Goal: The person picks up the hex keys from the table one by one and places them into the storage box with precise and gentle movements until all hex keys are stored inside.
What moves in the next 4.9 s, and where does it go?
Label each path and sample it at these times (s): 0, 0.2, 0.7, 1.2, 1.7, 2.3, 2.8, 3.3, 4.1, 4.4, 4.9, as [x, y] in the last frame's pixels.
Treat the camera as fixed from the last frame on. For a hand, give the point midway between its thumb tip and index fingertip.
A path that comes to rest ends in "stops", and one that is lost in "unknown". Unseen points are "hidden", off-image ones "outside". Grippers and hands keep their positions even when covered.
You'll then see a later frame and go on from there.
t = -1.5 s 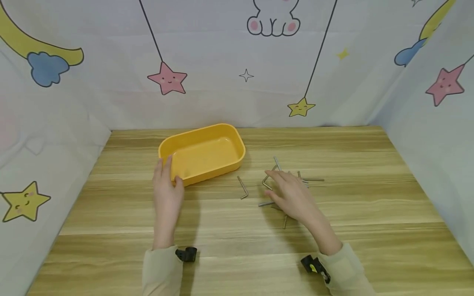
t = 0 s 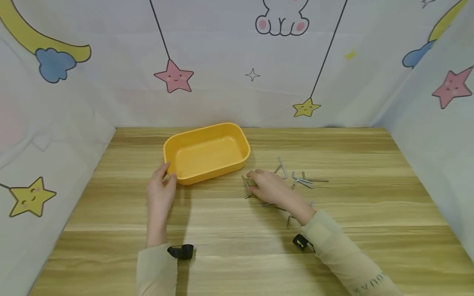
small silver hex key: [247, 187] [247, 187] [246, 182] [245, 183] [247, 182] [250, 184] [246, 175] [236, 159] [225, 147] [223, 150] [223, 153]
right hand: [243, 182] [242, 182] [242, 182] [244, 184] [248, 186] [247, 185] [244, 177] [235, 161] [225, 148] [223, 151] [224, 154]

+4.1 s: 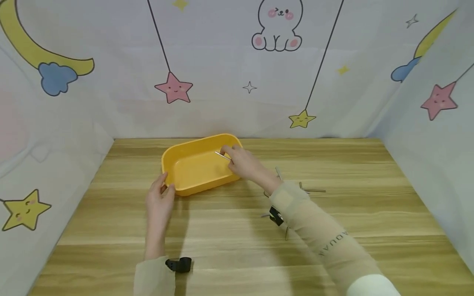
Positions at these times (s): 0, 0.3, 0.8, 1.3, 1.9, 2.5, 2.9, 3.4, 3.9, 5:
small silver hex key: [224, 156] [222, 160] [222, 163] [221, 165] stops
right hand: [223, 158] [221, 161] [222, 163] [222, 165] [223, 164] [221, 161] [221, 160] [224, 166] [230, 172] [252, 194]

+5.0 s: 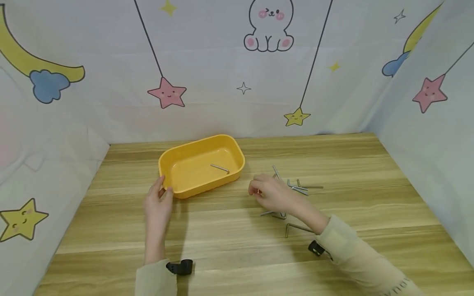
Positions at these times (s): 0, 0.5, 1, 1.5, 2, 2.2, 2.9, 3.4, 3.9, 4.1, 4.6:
small silver hex key: [269, 213] [269, 213] [269, 213] [269, 213] [269, 212] [269, 212] [268, 211] [267, 208] [265, 204] [264, 202] [261, 195]
right hand: [249, 194] [259, 202] [264, 208] [267, 210] [268, 209] [268, 209] [269, 208] [268, 207] [265, 203] [263, 201] [260, 194]

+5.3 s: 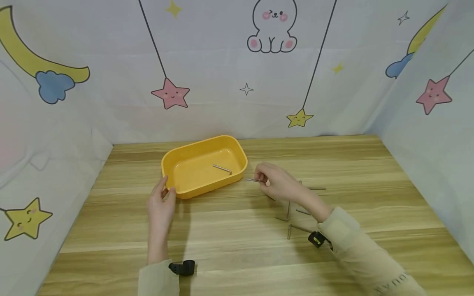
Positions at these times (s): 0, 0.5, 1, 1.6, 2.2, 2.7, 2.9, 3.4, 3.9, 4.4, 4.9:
small silver hex key: [256, 180] [248, 174] [244, 168] [235, 161] [227, 160] [223, 164] stops
right hand: [255, 182] [248, 176] [244, 170] [236, 163] [229, 162] [225, 164] [224, 164] [224, 164] [226, 159] [225, 159] [229, 159]

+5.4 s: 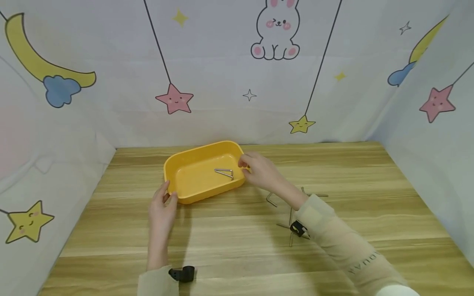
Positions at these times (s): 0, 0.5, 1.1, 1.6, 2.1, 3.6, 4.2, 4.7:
right hand: [238, 168] [243, 174] [251, 187] [259, 198] [268, 210] [283, 228] [290, 232] [291, 231]

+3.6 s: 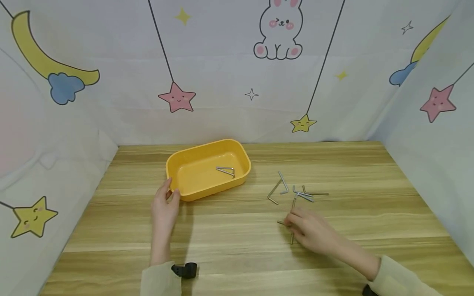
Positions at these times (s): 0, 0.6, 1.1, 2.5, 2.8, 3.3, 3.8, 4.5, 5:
long bronze-toned hex key: [294, 234] [294, 233] [294, 232] [294, 232] [294, 233] [293, 232] [291, 227] [286, 217] [281, 208]
right hand: [284, 225] [290, 230] [292, 229] [292, 231] [292, 230] [291, 230] [291, 226] [287, 216] [282, 208]

